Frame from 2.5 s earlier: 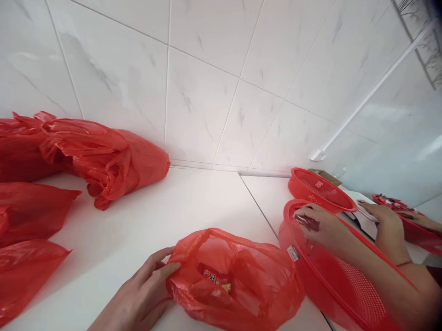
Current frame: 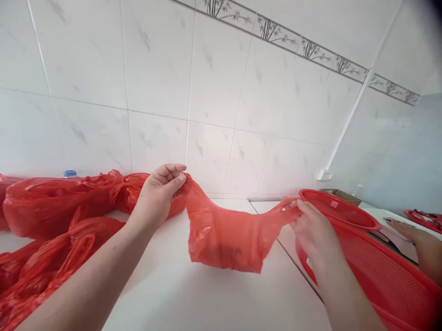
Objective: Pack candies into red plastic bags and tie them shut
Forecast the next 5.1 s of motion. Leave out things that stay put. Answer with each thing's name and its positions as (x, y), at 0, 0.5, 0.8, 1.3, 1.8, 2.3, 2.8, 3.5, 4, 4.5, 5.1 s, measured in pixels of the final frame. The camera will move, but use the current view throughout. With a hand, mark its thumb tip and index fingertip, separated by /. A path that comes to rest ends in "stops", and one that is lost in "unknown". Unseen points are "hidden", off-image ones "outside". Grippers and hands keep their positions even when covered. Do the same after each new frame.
red plastic bag with candies: (228, 237) (207, 234) (210, 236) (211, 230) (211, 228) (215, 229) (223, 236) (222, 255) (223, 256) (155, 244) (11, 291)
left hand: (189, 175)/(186, 170) (198, 195)/(202, 189) (209, 208)/(217, 198) (212, 217)/(211, 210) (209, 203)/(208, 210) (211, 216)/(212, 218) (216, 265)/(217, 263) (221, 261)/(225, 255) (221, 261)/(223, 260) (158, 247)/(162, 246) (49, 298)/(75, 265)
right hand: (297, 200)/(297, 205) (241, 189)/(230, 187) (207, 209)/(202, 215) (223, 195)/(212, 205) (225, 203)/(215, 217) (223, 206)/(216, 206) (230, 211)/(228, 211) (228, 219)/(229, 232) (219, 224)/(220, 234) (220, 229)/(221, 235) (220, 230)/(220, 235)

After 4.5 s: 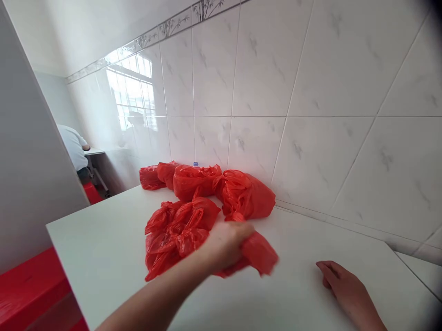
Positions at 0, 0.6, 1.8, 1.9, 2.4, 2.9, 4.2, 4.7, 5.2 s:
red plastic bag with candies: (249, 250) (172, 226) (190, 220) stops
red plastic bag: hidden hidden hidden hidden hidden hidden (313, 266) (322, 302) (323, 297)
red bag stuffed with spare bags: (247, 195) (247, 195) (254, 201) (253, 200) (256, 203) (248, 207) (241, 195) stops
left hand: (243, 246)/(246, 247) (181, 237)/(192, 224) (268, 240)/(282, 230) (267, 239)/(280, 226) (253, 228)/(263, 217) (254, 213)/(255, 216) (254, 209)/(260, 195) (292, 284)/(293, 288) (305, 304)/(303, 313)
right hand: (319, 264)/(319, 274) (318, 265)/(317, 273) (286, 255)/(286, 250) (280, 257)/(285, 242) (288, 256)/(295, 233) (263, 252)/(260, 232) (371, 278)/(354, 288) outside (330, 309)/outside

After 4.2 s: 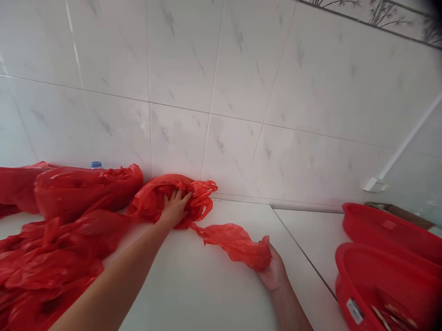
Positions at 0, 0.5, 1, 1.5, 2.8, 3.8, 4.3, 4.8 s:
red plastic bag: (235, 245) (241, 272) (241, 267) (240, 242) (245, 309) (242, 322) (240, 309) (239, 295)
left hand: (186, 210)/(191, 193) (220, 271)/(221, 274) (230, 282)/(229, 292) (200, 232)/(198, 239) (231, 248)/(223, 258) (241, 329)/(242, 309) (207, 308)/(226, 308) (214, 268)/(220, 262)
right hand: (265, 236)/(258, 248) (289, 257)/(287, 269) (246, 273)/(257, 285) (288, 260)/(289, 261) (273, 304)/(260, 285) outside/(246, 310) (263, 303)/(251, 274) (268, 286)/(259, 266)

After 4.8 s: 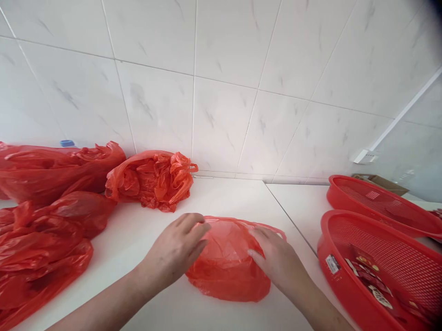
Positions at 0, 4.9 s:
red plastic bag: (228, 259) (244, 221)
handful of red wrapped candies: (372, 278) (232, 226)
left hand: (203, 239)/(210, 233) (213, 155)/(208, 151)
right hand: (255, 250)/(248, 234) (316, 165)/(312, 172)

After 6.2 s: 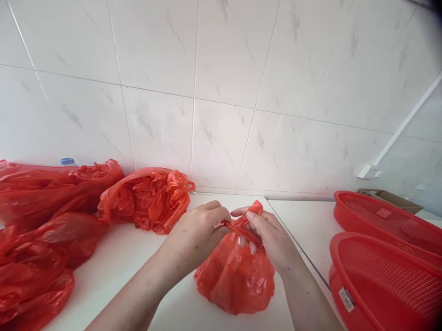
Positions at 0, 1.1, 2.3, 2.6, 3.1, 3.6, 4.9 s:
red plastic bag: (236, 271) (241, 275) (187, 295) (7, 256) outside outside outside
left hand: (223, 226)/(227, 235) (219, 258)/(220, 273) (161, 329)/outside outside (10, 270)/(10, 249) (152, 221)/(155, 208) (173, 221)/(172, 206)
right hand: (247, 209)/(232, 214) (247, 218)/(237, 216) (250, 227)/(249, 224) (247, 229)/(247, 226) (246, 230)/(245, 227) (246, 229)/(245, 228) (204, 223)/(214, 205)

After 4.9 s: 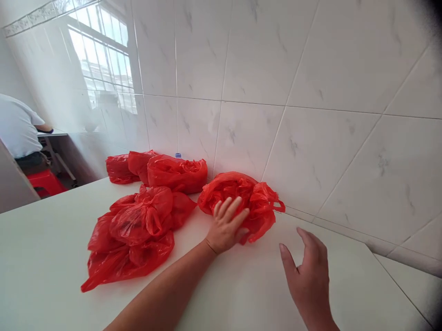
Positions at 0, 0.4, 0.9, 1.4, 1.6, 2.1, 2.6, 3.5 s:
crumpled red plastic bag: hidden (258, 206) (271, 209) (238, 221) (242, 251) (354, 287) (309, 243) (303, 236)
red bag stuffed with spare bags: (238, 202) (228, 196) (232, 193) (229, 190) (226, 190) (224, 189) (227, 194) (227, 194)
left hand: (245, 225)/(247, 210) (243, 227)/(250, 214) (243, 222)/(246, 200) (243, 202)/(242, 194) (238, 203)/(241, 193) (234, 204)/(239, 189) (278, 260)/(283, 237) (302, 277)/(307, 246)
right hand: (284, 245)/(298, 228) (262, 205)/(262, 205) (273, 211)/(283, 200) (256, 253)/(248, 255) (275, 287)/(274, 298) outside/(423, 326) (297, 285)/(296, 251) (320, 283)/(324, 265)

